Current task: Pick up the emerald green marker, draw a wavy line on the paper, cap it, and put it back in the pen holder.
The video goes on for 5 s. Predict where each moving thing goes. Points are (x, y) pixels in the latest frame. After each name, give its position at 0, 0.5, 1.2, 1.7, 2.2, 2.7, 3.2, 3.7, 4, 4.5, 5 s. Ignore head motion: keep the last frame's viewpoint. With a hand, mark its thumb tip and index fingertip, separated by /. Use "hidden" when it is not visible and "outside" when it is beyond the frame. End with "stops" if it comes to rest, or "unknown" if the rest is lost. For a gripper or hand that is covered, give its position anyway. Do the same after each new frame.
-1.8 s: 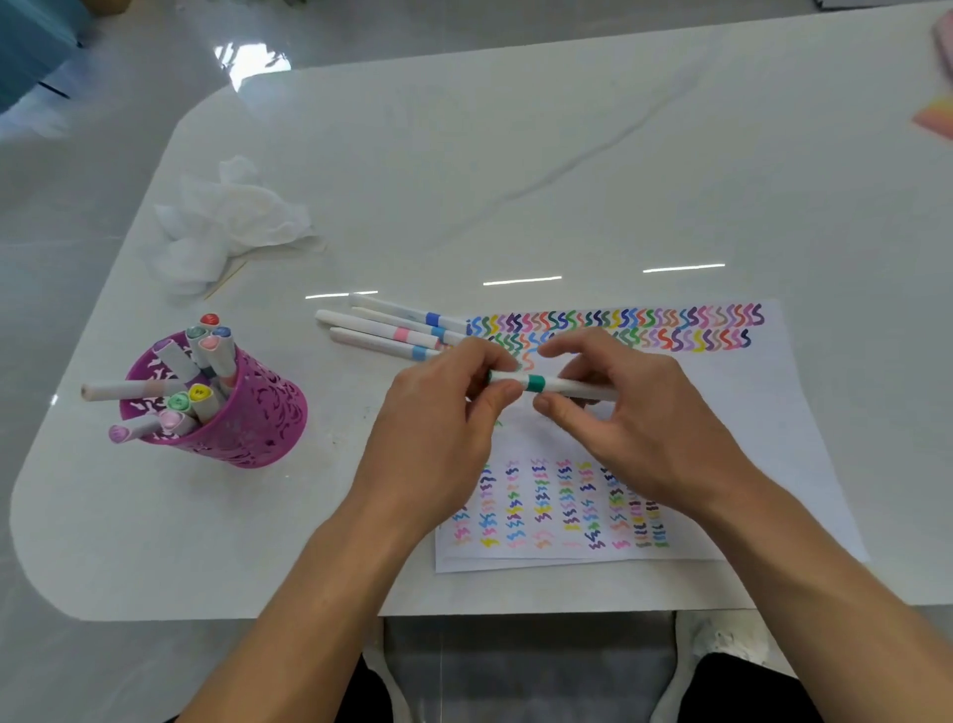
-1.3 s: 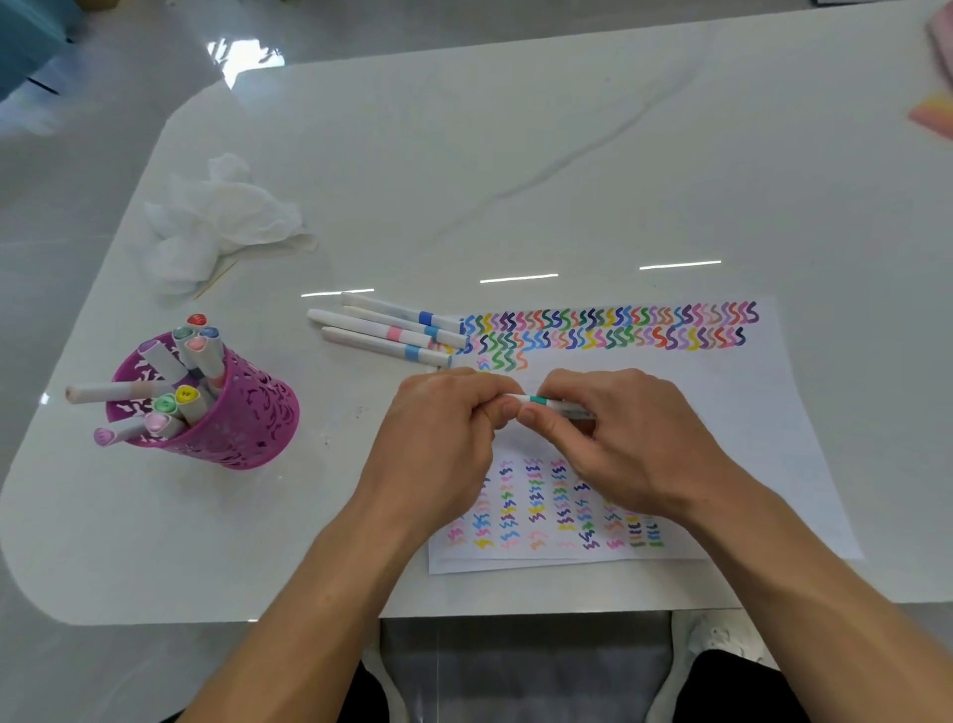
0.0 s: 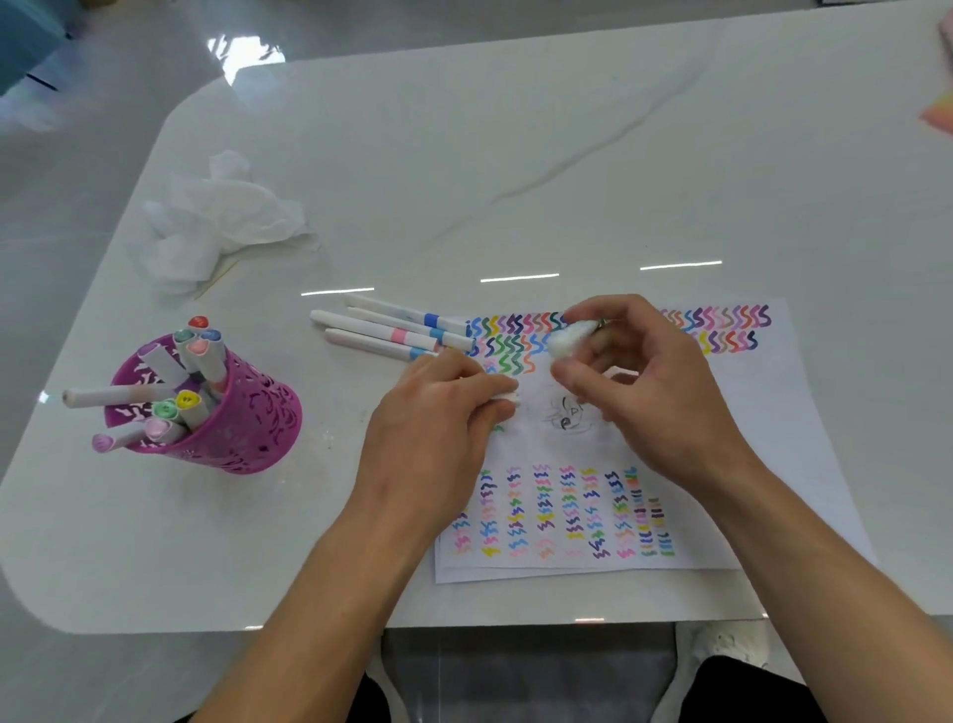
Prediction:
white marker with emerald green band: (573, 338) (614, 376) (604, 377) (615, 376) (641, 339) (647, 334) (608, 341) (589, 357) (530, 329) (189, 252) (174, 330)
left hand: (506, 396)/(513, 373) (511, 401)/(516, 383) (510, 403)/(516, 391) (511, 403)/(516, 385) (513, 388)/(518, 372) (510, 354)/(533, 345) (516, 365)/(541, 340) (508, 375)/(528, 355) (475, 340)/(483, 321) (200, 263)/(190, 208) (185, 325)/(189, 275)
right hand: (557, 366)/(564, 323) (565, 359)/(573, 356) (558, 359)/(573, 367) (563, 357)/(580, 366) (581, 343)/(582, 329) (607, 321)/(591, 333) (579, 331)/(569, 343) (554, 350)/(531, 357) (529, 351)/(512, 358) (564, 328)/(562, 331) (563, 324)/(556, 330)

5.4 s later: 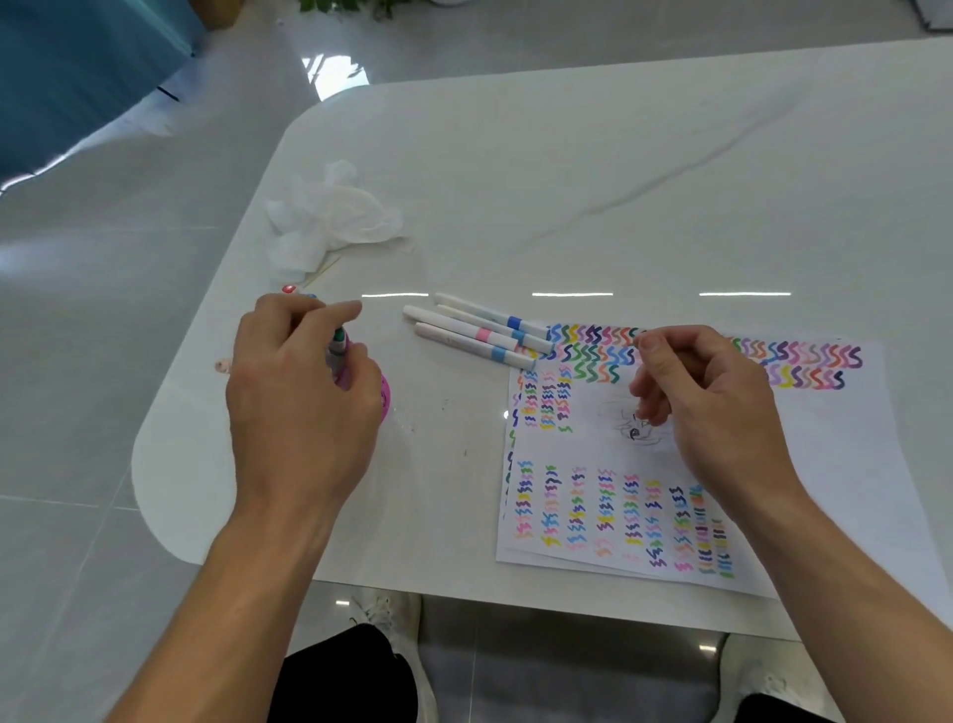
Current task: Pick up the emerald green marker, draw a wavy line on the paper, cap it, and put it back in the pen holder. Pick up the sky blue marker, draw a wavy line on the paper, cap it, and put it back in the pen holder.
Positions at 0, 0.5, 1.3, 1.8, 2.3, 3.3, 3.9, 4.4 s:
white marker with sky blue band: (475, 346) (475, 346) (443, 339) (534, 360) (649, 386) (693, 372) (715, 380) (700, 390)
left hand: (350, 349)/(350, 304) (466, 361)/(485, 322) (516, 376)/(524, 367) (565, 333)/(606, 286) (608, 371)/(619, 360) (577, 373)/(586, 363) (574, 403)/(577, 388) (572, 397)/(578, 389)
right hand: (647, 333)/(636, 345) (669, 336)/(658, 348) (682, 359)/(672, 362) (679, 355)/(669, 358) (618, 397)/(627, 401) (682, 369)/(674, 337) (660, 345)/(655, 364) (654, 372)/(664, 380)

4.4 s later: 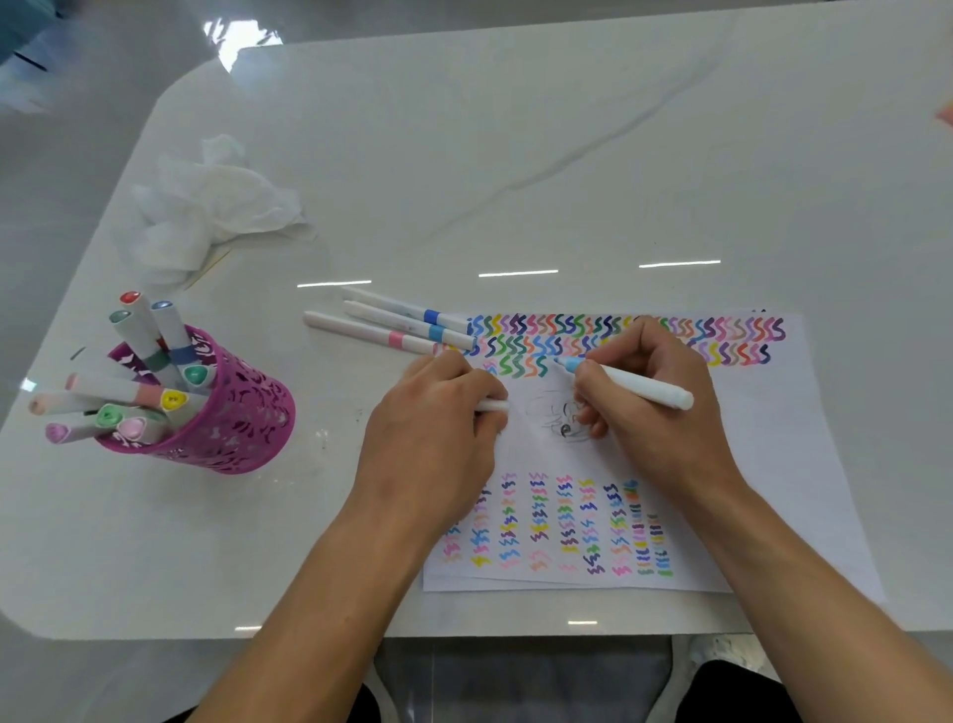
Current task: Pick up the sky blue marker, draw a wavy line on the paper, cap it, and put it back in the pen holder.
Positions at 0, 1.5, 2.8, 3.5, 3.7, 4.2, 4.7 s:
white marker with sky blue band: (628, 382) (645, 325) (592, 341) (162, 267) (141, 282) (187, 343) (181, 356)
left hand: (498, 397)/(505, 386) (492, 358)/(505, 340) (506, 352)/(530, 334) (156, 274)/(166, 198) (135, 292)/(121, 208) (190, 346)/(205, 302) (175, 362)/(197, 341)
right hand: (581, 365)/(593, 370) (604, 316)/(588, 304) (573, 339)/(537, 336) (599, 323)/(596, 323) stops

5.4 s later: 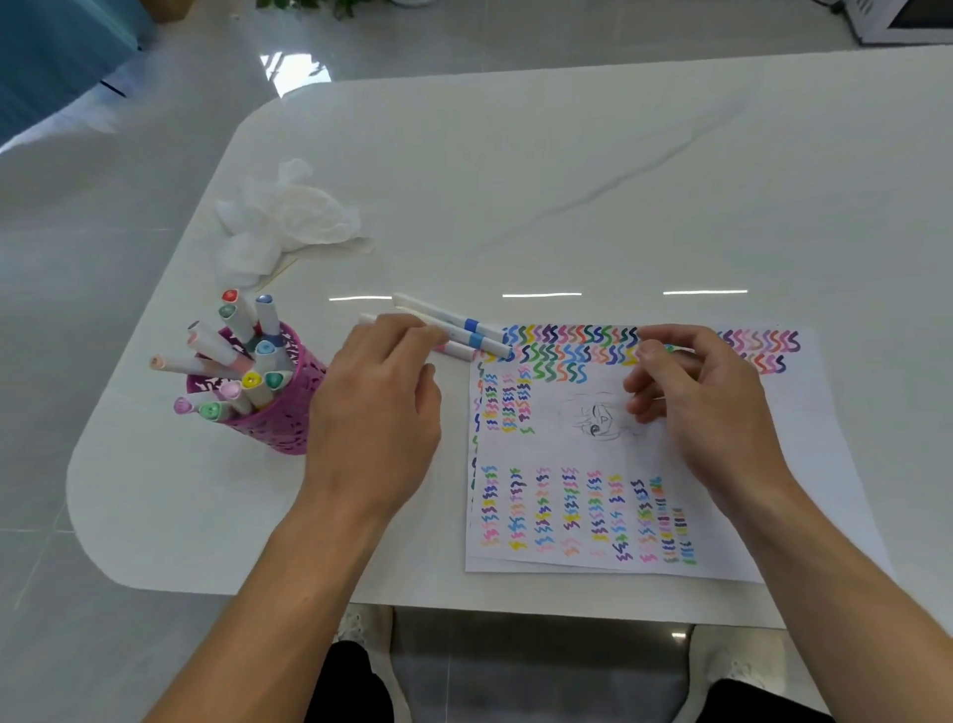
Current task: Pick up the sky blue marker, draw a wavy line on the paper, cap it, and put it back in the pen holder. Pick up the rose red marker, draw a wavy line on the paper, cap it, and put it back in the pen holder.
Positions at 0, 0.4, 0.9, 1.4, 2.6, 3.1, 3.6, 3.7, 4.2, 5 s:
white marker with rose pink band: (448, 349) (448, 349) (427, 333) (429, 334) (662, 397) (672, 409) (693, 353) (692, 381) (702, 365) (669, 379)
left hand: (424, 370)/(442, 333) (442, 373)/(468, 337) (433, 371)/(453, 343) (433, 355)/(452, 346) (594, 390)/(616, 387) (589, 396)/(613, 398) (565, 388)/(571, 367) (553, 395)/(557, 371) (552, 406)/(548, 383) (554, 405)/(550, 386)
right hand: (646, 341)/(637, 333) (659, 337)/(647, 329) (654, 340)/(646, 335) (656, 341)/(646, 334) (612, 398)/(613, 412) (612, 399)/(653, 440) (672, 363)/(645, 352) (681, 359)/(643, 345) (644, 342)/(638, 354) (611, 366)/(644, 381)

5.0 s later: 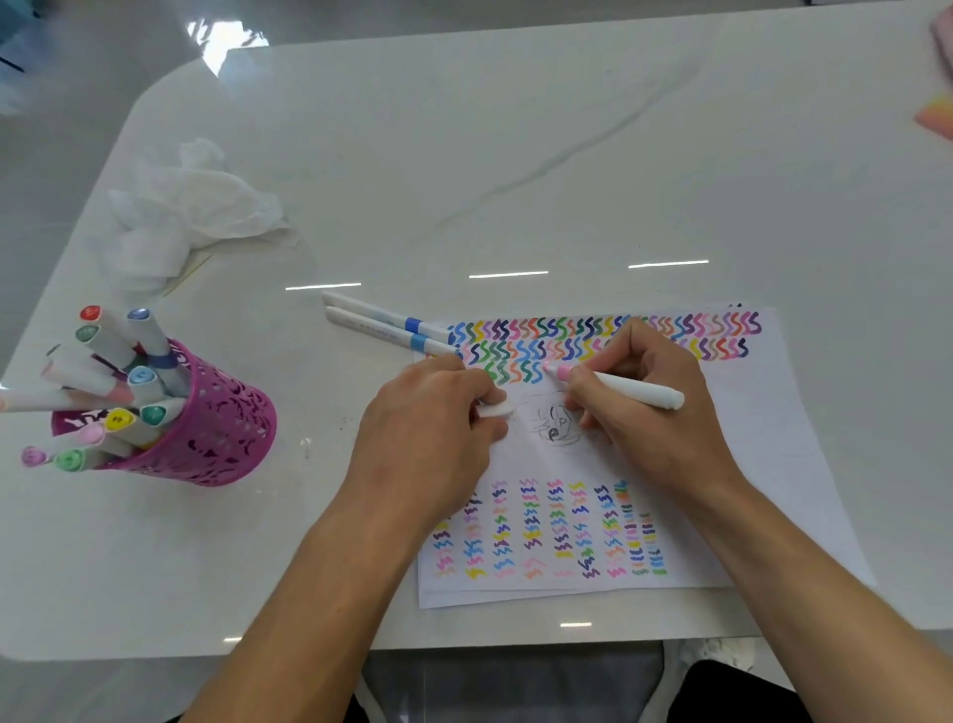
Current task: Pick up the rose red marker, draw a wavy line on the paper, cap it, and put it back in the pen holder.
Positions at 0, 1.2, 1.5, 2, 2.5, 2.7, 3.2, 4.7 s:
white marker with rose pink band: (621, 386) (681, 314) (663, 329) (608, 343) (610, 345) (602, 340) (426, 341) hidden
left hand: (506, 408)/(501, 387) (493, 368)/(498, 358) (495, 362)/(521, 360) (518, 364)/(539, 355) (523, 370)/(552, 357) (528, 357)/(547, 347) (431, 318)/(422, 302) (159, 355)/(168, 318)
right hand: (564, 363)/(601, 379) (625, 319)/(602, 315) (620, 320)/(598, 328) (583, 334)/(568, 341) (581, 339)/(559, 354) (583, 335)/(555, 341) (567, 338)/(581, 306) (571, 345)/(561, 337)

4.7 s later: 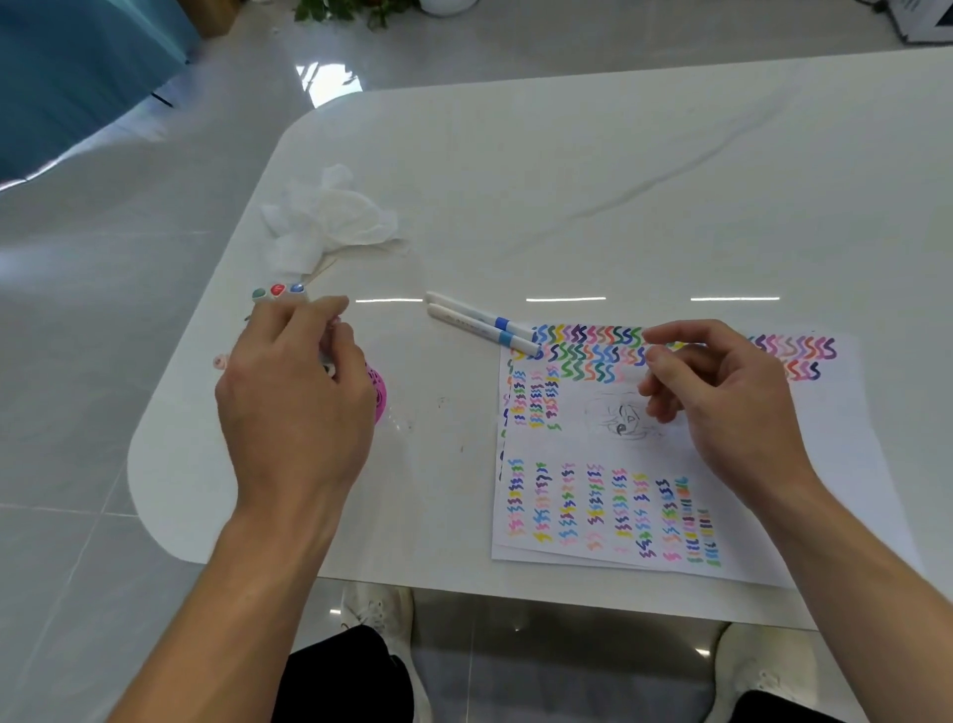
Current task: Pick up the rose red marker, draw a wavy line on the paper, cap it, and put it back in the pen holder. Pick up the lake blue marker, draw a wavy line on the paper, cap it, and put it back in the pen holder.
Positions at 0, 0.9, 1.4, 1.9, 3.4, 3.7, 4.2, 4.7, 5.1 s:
white marker with lake blue band: (482, 329) (482, 329) (466, 319) (478, 346) (668, 401) (678, 405) (701, 405) (726, 343) (706, 378)
left hand: (332, 325)/(337, 298) (509, 359)/(520, 321) (512, 356)/(532, 332) (513, 359)/(524, 340) (633, 387)/(647, 380) (634, 382)/(649, 389) (635, 376)/(649, 374) (612, 368)/(618, 360) (593, 384)/(594, 373)
right hand: (652, 347)/(644, 339) (675, 360)/(663, 352) (677, 362)/(667, 357) (671, 368)/(663, 365) (637, 398)/(631, 396) (651, 386)/(667, 417) (657, 381)/(710, 428) (713, 349)/(706, 330) (657, 366)/(681, 343)

